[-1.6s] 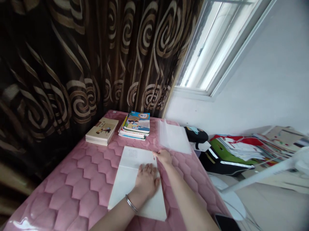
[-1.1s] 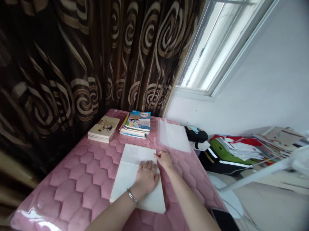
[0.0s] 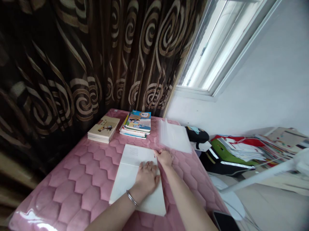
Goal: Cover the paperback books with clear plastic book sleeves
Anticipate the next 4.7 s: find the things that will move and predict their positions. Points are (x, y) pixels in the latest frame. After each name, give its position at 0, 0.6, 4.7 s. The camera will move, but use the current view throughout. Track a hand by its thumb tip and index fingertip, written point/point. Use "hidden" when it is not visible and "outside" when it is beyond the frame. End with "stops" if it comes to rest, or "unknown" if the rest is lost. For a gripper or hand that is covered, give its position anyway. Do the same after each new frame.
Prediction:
beige illustrated paperback book: (138, 177) (138, 176) (131, 169)
left hand: (159, 175)/(157, 166) (159, 175)/(156, 165) (122, 156)/(129, 162)
right hand: (156, 150)/(159, 154) (155, 160)/(158, 162) (133, 166)/(132, 157)

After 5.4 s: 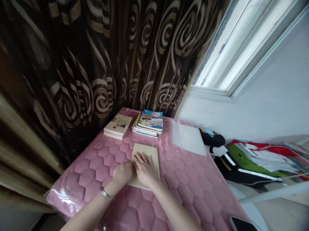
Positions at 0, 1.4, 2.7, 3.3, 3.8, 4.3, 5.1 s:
beige illustrated paperback book: (144, 166) (146, 166) (151, 163) stops
left hand: (131, 164)/(130, 168) (136, 153)/(135, 158) (141, 154)/(140, 155) (142, 161)/(140, 158) (152, 156)/(152, 149) (154, 150)/(149, 144) (141, 165)/(140, 154)
right hand: (135, 165)/(132, 156) (149, 160)/(150, 153) (161, 157)/(161, 159) (148, 156)/(149, 148) (154, 154)/(153, 146) (155, 152)/(153, 146) (146, 163)/(147, 154)

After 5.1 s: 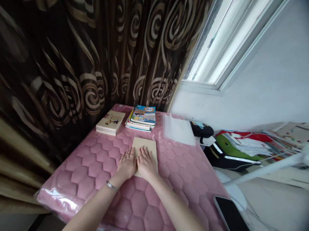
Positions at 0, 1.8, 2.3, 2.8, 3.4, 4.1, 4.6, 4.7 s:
beige illustrated paperback book: (144, 157) (145, 148) (146, 154) (148, 156) (147, 155) stops
left hand: (135, 158)/(133, 148) (139, 154)/(139, 149) (155, 170)/(158, 159) (139, 153)/(138, 151) unknown

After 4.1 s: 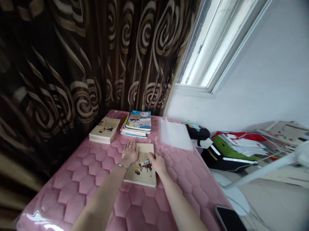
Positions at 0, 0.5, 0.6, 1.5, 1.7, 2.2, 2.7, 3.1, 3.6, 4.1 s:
left hand: (137, 147)/(135, 141) (131, 155)/(127, 149) (131, 155)/(128, 149) (144, 164)/(144, 153) (135, 168)/(137, 157) (133, 168)/(135, 158) (134, 183)/(138, 176) (134, 180)/(137, 177) (126, 178)/(130, 175) (126, 179)/(130, 176)
right hand: (150, 153)/(149, 155) (149, 153)/(151, 151) (144, 154)/(146, 147) (146, 152)/(146, 145) (145, 152)/(147, 145) (143, 170)/(144, 160) (147, 176)/(144, 172) (138, 181)/(139, 180) (155, 183)/(152, 185) (155, 186)/(152, 184)

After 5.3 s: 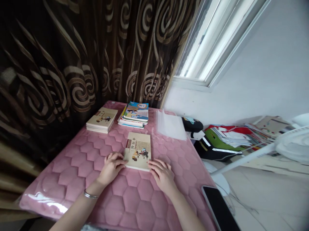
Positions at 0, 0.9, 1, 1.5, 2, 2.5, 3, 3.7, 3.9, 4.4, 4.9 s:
left hand: (122, 164)/(127, 162) (126, 165)/(128, 160) (125, 164)/(127, 159) (116, 152)/(120, 149) (118, 143)/(119, 137) (125, 146)/(127, 139) (122, 154)/(124, 147) (122, 151)/(126, 150) (125, 154)/(127, 151) (137, 156)/(138, 153) (121, 152)/(125, 150)
right hand: (152, 169)/(147, 166) (143, 140)/(144, 136) (143, 140)/(144, 137) (148, 140)/(150, 140) (155, 152)/(157, 155) (158, 153)/(158, 153) (160, 154)/(158, 153) (159, 159)/(155, 155) (155, 158)/(154, 155) (144, 156)/(149, 153) (159, 159)/(154, 154)

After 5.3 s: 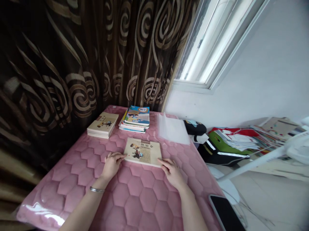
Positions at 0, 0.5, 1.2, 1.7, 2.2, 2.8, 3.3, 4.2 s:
left hand: (121, 159)/(126, 156) (140, 163)/(128, 156) (123, 159)/(126, 155) (122, 159)/(127, 155) (124, 161)/(126, 155) unknown
right hand: (163, 166)/(157, 161) (145, 163)/(154, 158) (162, 166)/(156, 160) (161, 165)/(157, 160) (149, 146)/(149, 143) (153, 156)/(155, 161) (151, 156)/(150, 159) (150, 164)/(148, 161)

